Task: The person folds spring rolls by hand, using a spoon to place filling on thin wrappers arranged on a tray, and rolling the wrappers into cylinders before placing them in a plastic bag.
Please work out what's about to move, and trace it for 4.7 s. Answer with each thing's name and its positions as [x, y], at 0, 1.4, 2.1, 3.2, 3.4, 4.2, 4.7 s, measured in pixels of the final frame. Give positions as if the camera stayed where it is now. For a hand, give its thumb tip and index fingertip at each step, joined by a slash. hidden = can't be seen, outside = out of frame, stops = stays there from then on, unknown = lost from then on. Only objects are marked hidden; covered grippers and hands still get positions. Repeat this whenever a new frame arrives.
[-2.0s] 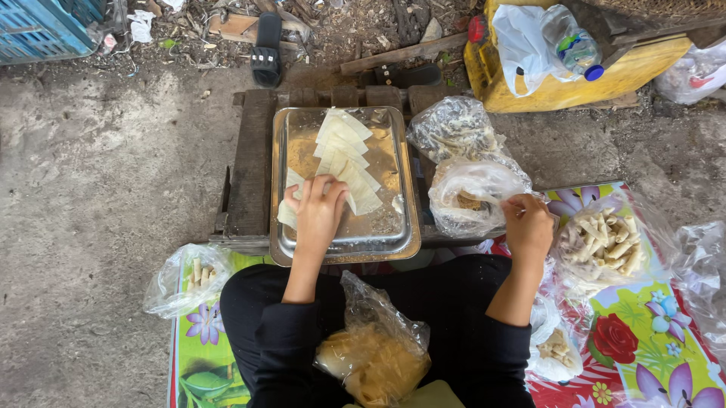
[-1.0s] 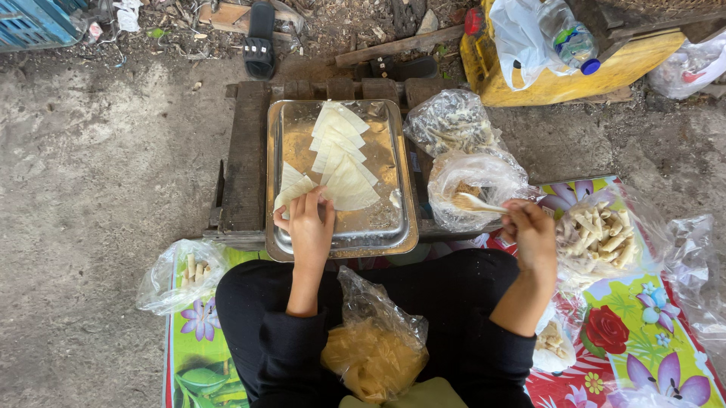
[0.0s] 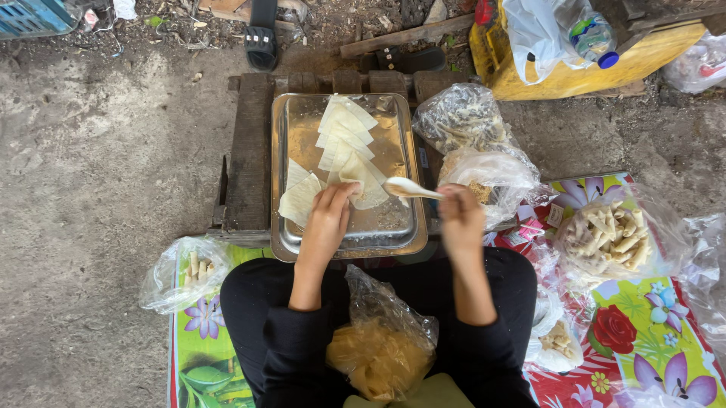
white plastic spoon: [413, 189] [497, 192] stops
thin spring roll wrapper: [365, 188] [360, 189] [358, 178] [356, 175] [359, 174] [357, 169] [356, 175]
left hand: [348, 204]/[355, 185] [353, 208]/[355, 198] [354, 182]/[353, 179] [352, 181]/[351, 179] [352, 179]/[355, 167] [353, 178]/[352, 171] [353, 184]/[350, 178]
right hand: [447, 190]/[440, 190] [366, 207]/[367, 192] [361, 181]/[363, 177] [361, 180]/[363, 177] [363, 177]/[363, 174] [364, 170]/[362, 166] [362, 178]/[361, 175]

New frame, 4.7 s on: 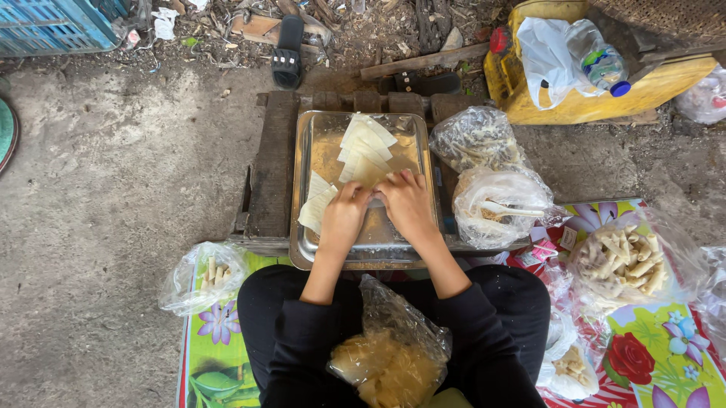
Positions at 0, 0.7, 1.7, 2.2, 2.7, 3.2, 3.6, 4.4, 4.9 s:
white plastic spoon: [512, 211] [512, 211] [512, 211] [513, 216] [518, 223] [513, 223] [507, 213] [522, 218] [533, 223]
thin spring roll wrapper: [373, 190] [372, 186] [375, 179] [378, 177] [294, 191] hidden hidden hidden hidden
thin spring roll wrapper: hidden hidden [377, 197] [377, 197] [377, 197] [377, 197] [381, 189] [375, 186] [352, 187]
left hand: [370, 199]/[367, 193] [368, 201]/[369, 183] [368, 182]/[368, 176] [369, 184]/[366, 174] [289, 205]/[283, 201] [204, 265]/[186, 259] [388, 215]/[387, 201] [387, 200]/[385, 197] [359, 184]/[358, 181]
right hand: [379, 193]/[378, 190] [382, 190]/[379, 186] [553, 215]/[559, 201] [520, 223]/[528, 212] [543, 227]/[538, 221] [536, 228]/[529, 222] [527, 218]/[522, 212] [550, 220]/[542, 216] [559, 229]/[551, 224]

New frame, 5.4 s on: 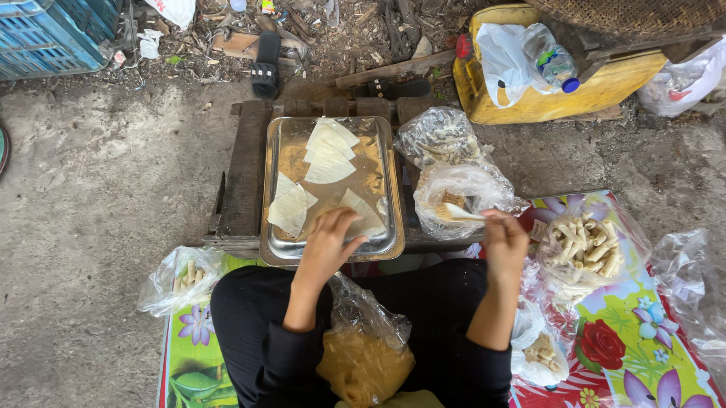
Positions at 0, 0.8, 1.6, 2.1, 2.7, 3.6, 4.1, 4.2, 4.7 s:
white plastic spoon: [467, 214] [372, 222] [475, 215] [458, 207] [467, 213] stops
left hand: [366, 239]/[357, 215] [334, 240]/[333, 232] [345, 246]/[348, 233] [347, 239]/[346, 232] [349, 245]/[347, 235] [349, 225]/[348, 218] stops
right hand: [490, 218]/[484, 214] [399, 224]/[393, 218] [511, 221]/[502, 218] [461, 221]/[459, 214] [360, 249]/[362, 228] [356, 224]/[361, 220] [353, 224]/[356, 220] [355, 219]/[357, 216] [359, 217]/[357, 213]

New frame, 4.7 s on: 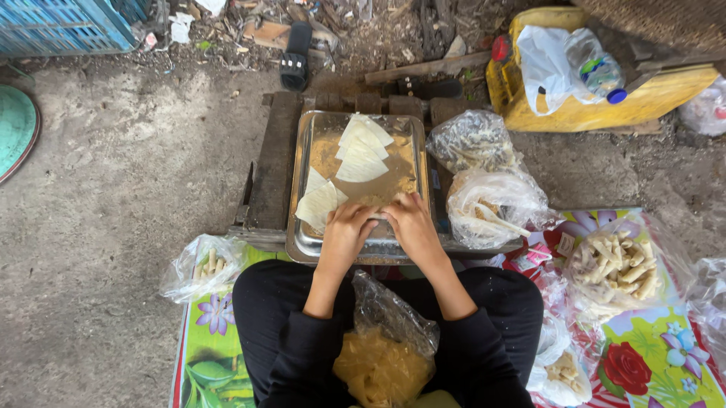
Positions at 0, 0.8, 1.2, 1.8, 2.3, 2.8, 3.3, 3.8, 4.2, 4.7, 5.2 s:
white plastic spoon: [500, 221] [500, 221] [500, 221] [500, 221] [500, 221] [500, 221] [487, 220] [499, 218] [508, 213] [468, 217] [398, 219]
thin spring roll wrapper: [379, 212] [373, 204] [374, 202] [373, 199] [371, 194] [376, 195] hidden hidden hidden hidden hidden
thin spring roll wrapper: [362, 168] [362, 168] [362, 168] [362, 168] [362, 168] [362, 168] [362, 168] [367, 168] [364, 160] [387, 218] [384, 221]
left hand: [376, 222]/[376, 213] [372, 218]/[369, 204] [371, 218]/[370, 201] [371, 217]/[370, 197] [370, 216]/[370, 193] [374, 200]/[373, 186] [204, 269]/[172, 267] [362, 194]/[364, 180] [362, 170]/[363, 170] [387, 247]/[383, 226] [360, 241]/[357, 225]
right hand: [385, 216]/[383, 211] [382, 209]/[378, 203] [382, 204]/[378, 199] [378, 202]/[379, 198] [379, 197]/[381, 193] [540, 208]/[543, 201] [502, 229]/[508, 222] [518, 219]/[517, 215] [541, 221]/[533, 221] [504, 223]/[497, 220] [427, 224]/[423, 217]

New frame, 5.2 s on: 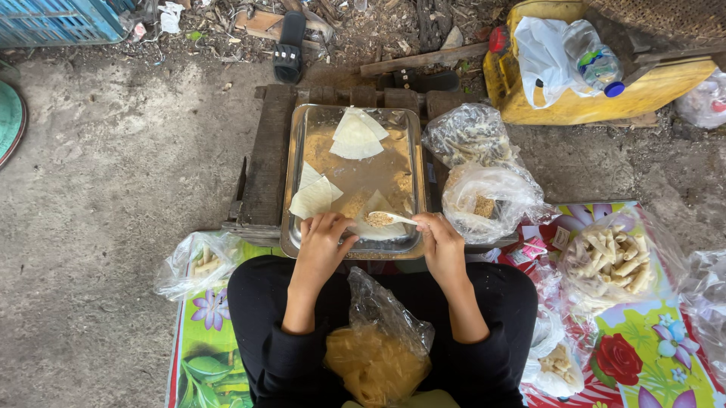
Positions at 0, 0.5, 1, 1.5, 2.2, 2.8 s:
white plastic spoon: [392, 219] [392, 216] [450, 207] [495, 215] stops
left hand: [355, 240]/[352, 223] [360, 230]/[359, 225] [366, 237]/[372, 224] [368, 237]/[367, 231] stops
right hand: [422, 223]/[418, 216] [422, 222]/[417, 215] [483, 213]/[478, 212] [514, 223]/[524, 210] [386, 242]/[385, 222] [384, 239]/[389, 227]

